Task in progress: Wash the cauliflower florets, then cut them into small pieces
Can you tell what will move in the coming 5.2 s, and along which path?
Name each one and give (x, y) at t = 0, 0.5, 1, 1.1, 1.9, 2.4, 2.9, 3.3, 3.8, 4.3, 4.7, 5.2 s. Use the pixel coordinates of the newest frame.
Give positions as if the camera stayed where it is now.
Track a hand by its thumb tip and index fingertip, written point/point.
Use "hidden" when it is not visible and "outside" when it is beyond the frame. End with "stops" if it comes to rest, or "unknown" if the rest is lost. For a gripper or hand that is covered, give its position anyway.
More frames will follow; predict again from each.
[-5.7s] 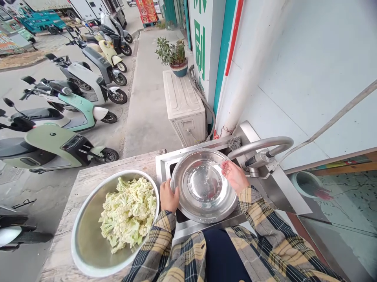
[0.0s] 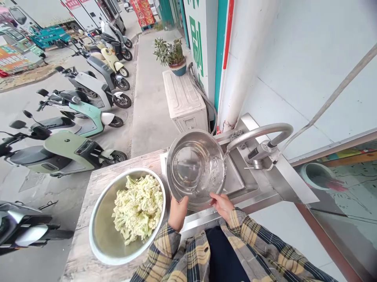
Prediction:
empty shiny steel basin: (196, 169) (188, 158) (190, 176) (191, 184) (140, 171) (134, 176) (138, 184) (130, 194) (142, 198) (164, 194) (164, 196) (169, 196)
right hand: (211, 193)/(213, 195) (223, 177)/(223, 167) (243, 165)/(245, 156) (253, 160)/(252, 154) (262, 170)/(257, 169) (252, 171)/(247, 167) (255, 176)/(256, 166) (256, 188)/(256, 178) (251, 167)/(248, 161) stops

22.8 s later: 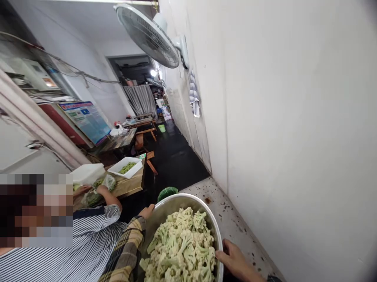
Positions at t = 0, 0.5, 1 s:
large metal bowl of cauliflower florets: (180, 245) (167, 169) (165, 146)

